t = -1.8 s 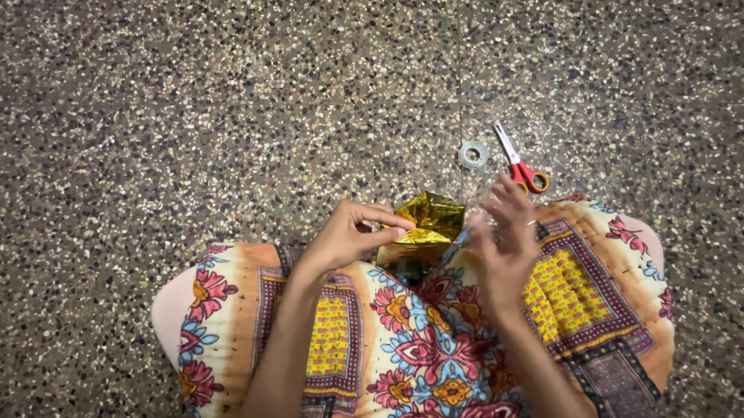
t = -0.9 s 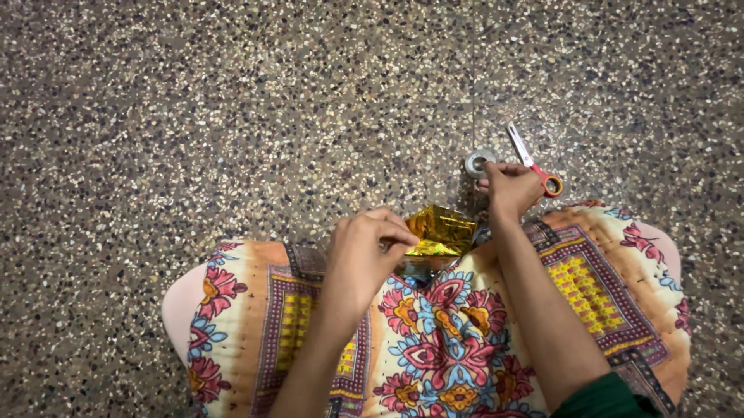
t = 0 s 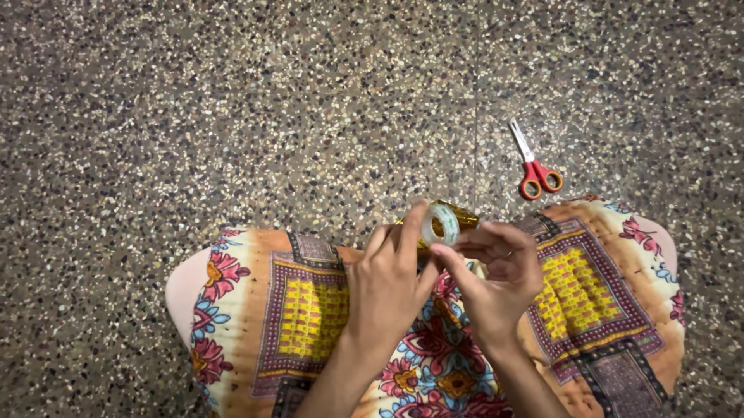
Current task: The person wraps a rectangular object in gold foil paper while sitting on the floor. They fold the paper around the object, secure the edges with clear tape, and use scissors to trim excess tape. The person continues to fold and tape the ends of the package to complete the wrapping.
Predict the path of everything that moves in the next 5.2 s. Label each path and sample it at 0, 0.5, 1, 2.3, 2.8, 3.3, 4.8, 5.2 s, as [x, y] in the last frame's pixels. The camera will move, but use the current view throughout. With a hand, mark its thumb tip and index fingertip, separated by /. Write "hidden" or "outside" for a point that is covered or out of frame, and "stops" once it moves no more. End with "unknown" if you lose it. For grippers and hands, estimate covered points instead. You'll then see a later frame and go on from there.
clear tape roll: [439, 225] [436, 230] [435, 230] [448, 238] [437, 241] [442, 244] [438, 254] [434, 251]
left hand: [435, 258]/[421, 201] [429, 253]/[423, 205] [434, 252]/[419, 205] [462, 266]/[427, 223] [452, 265]/[417, 218] [448, 270]/[432, 220] [423, 246]/[418, 234] [419, 238]/[416, 232]
right hand: [440, 250]/[485, 223] [441, 259]/[449, 205] [445, 249]/[455, 232] [448, 268]/[473, 229] [461, 273]/[474, 240] [466, 242]/[452, 226] [462, 274]/[451, 235] [465, 258]/[453, 238]

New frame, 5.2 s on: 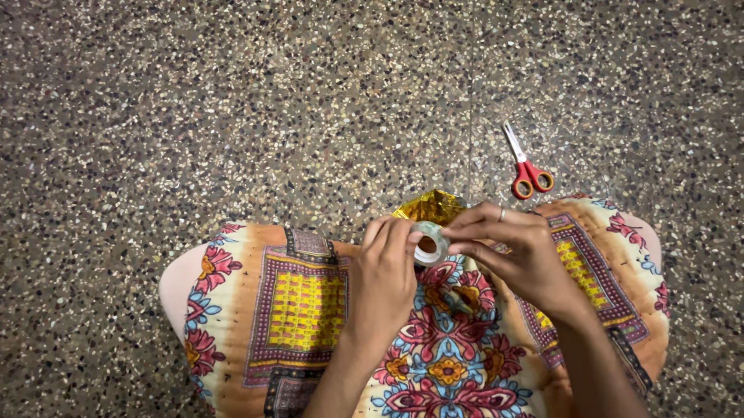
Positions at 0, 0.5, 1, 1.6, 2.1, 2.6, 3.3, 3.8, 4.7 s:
clear tape roll: [428, 244] [427, 241] [428, 242] [425, 239] [422, 244] hidden hidden hidden [411, 238]
left hand: [414, 231]/[411, 227] [414, 228]/[411, 227] [415, 231]/[411, 230] [413, 228]/[409, 225] [407, 234]/[404, 236] [395, 234]/[396, 235] [394, 231]/[395, 233] stops
right hand: [457, 252]/[446, 232] [453, 253]/[451, 244] [446, 265]/[451, 238] [438, 259]/[444, 239] [435, 238]/[441, 237] [410, 222]/[427, 238] [411, 220]/[424, 229] [413, 218]/[428, 229] [436, 239]/[426, 219]

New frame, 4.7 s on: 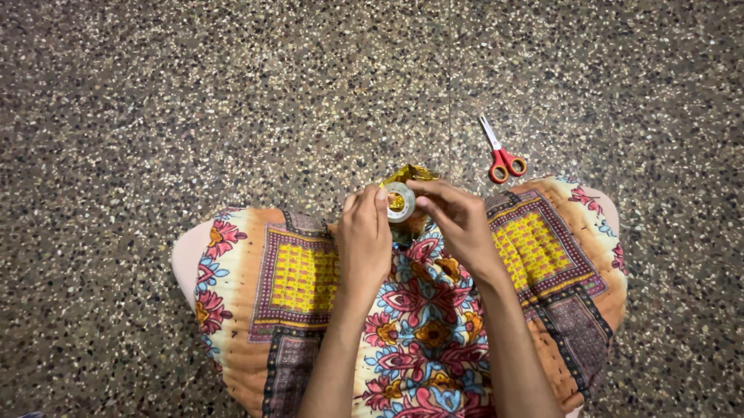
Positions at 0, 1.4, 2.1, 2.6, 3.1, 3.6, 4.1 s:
clear tape roll: [396, 202] [379, 192] [411, 219] [408, 220] stops
left hand: [380, 192]/[383, 197] [379, 188]/[379, 175] [417, 219]/[393, 214] [420, 247]/[399, 213] [413, 238]/[400, 222] [416, 232]/[400, 224] [416, 232]/[401, 228]
right hand: [418, 202]/[409, 184] [429, 213]/[430, 208] [422, 196]/[422, 196] [421, 194]/[420, 194] [413, 194]/[411, 182] [409, 191]/[407, 178] [405, 194]/[409, 181]

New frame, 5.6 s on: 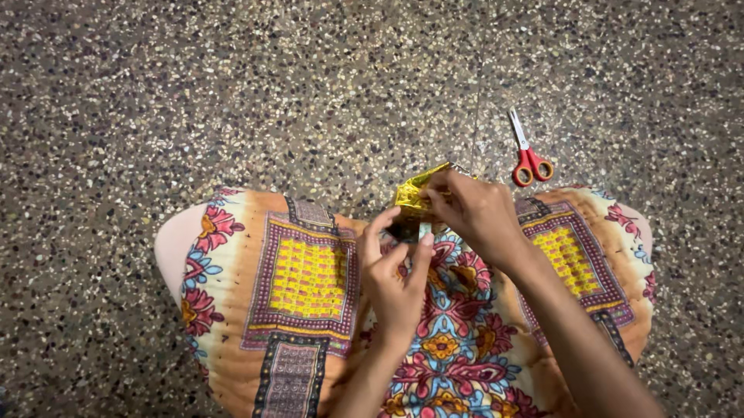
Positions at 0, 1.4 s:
left hand: [430, 239]/[422, 245] [426, 230]/[418, 228]

